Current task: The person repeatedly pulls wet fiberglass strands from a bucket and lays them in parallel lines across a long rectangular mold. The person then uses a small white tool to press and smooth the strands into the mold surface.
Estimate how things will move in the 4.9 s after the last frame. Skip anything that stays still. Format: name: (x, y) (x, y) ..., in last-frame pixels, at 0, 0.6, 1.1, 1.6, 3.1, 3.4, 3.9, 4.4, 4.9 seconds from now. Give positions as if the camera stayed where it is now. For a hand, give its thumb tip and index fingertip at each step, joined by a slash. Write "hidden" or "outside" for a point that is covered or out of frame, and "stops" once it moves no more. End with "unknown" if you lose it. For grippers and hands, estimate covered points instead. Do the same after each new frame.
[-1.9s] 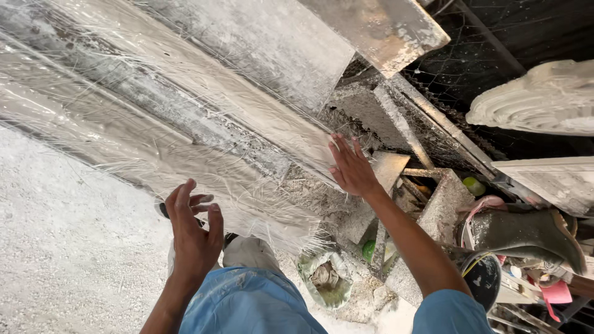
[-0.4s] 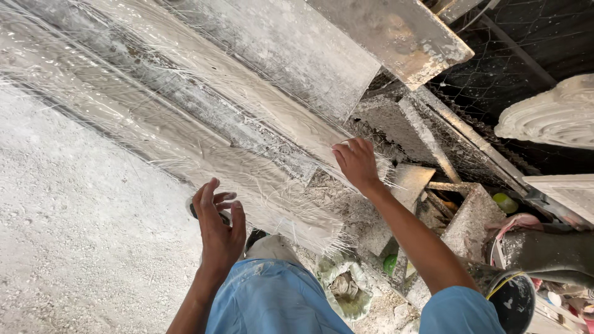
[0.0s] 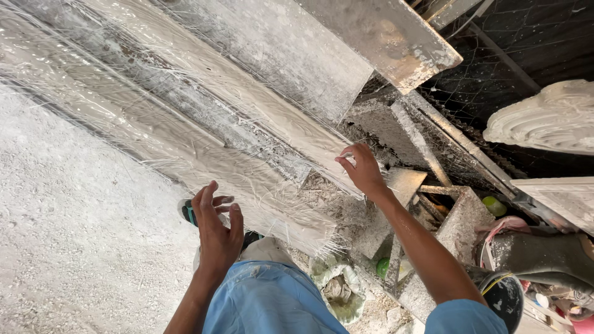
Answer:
small white clump of plaster-coated fiberglass: (349, 160) (419, 142) hidden hidden hidden hidden hidden hidden hidden
left hand: (235, 205)/(214, 182) (230, 202)/(208, 178) (217, 207)/(193, 185) (149, 188)/(118, 168) outside outside outside outside outside
right hand: (337, 160)/(344, 155) (405, 138)/(409, 134) (299, 147)/(302, 119) (208, 88)/(206, 57) outside outside outside outside outside

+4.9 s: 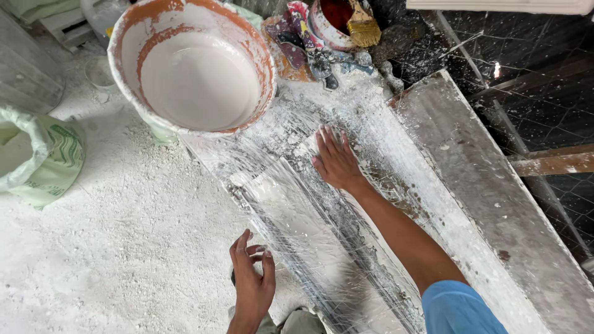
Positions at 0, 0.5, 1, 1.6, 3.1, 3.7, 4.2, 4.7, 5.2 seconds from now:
left hand: (267, 254)/(247, 231) (257, 253)/(235, 232) (263, 267)/(240, 245) outside/(284, 333) outside outside outside outside outside
right hand: (311, 157)/(318, 130) (278, 206)/(277, 175) (259, 188)/(265, 155) (343, 292)/(346, 261) outside outside outside outside outside

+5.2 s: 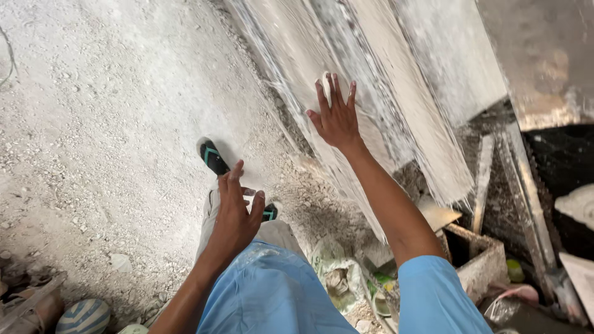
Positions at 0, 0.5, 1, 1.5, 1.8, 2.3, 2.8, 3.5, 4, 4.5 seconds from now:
left hand: (261, 195)/(241, 162) (150, 57)/(122, 16) outside outside outside outside outside outside outside outside
right hand: (308, 111)/(319, 81) outside outside outside outside outside outside outside outside outside

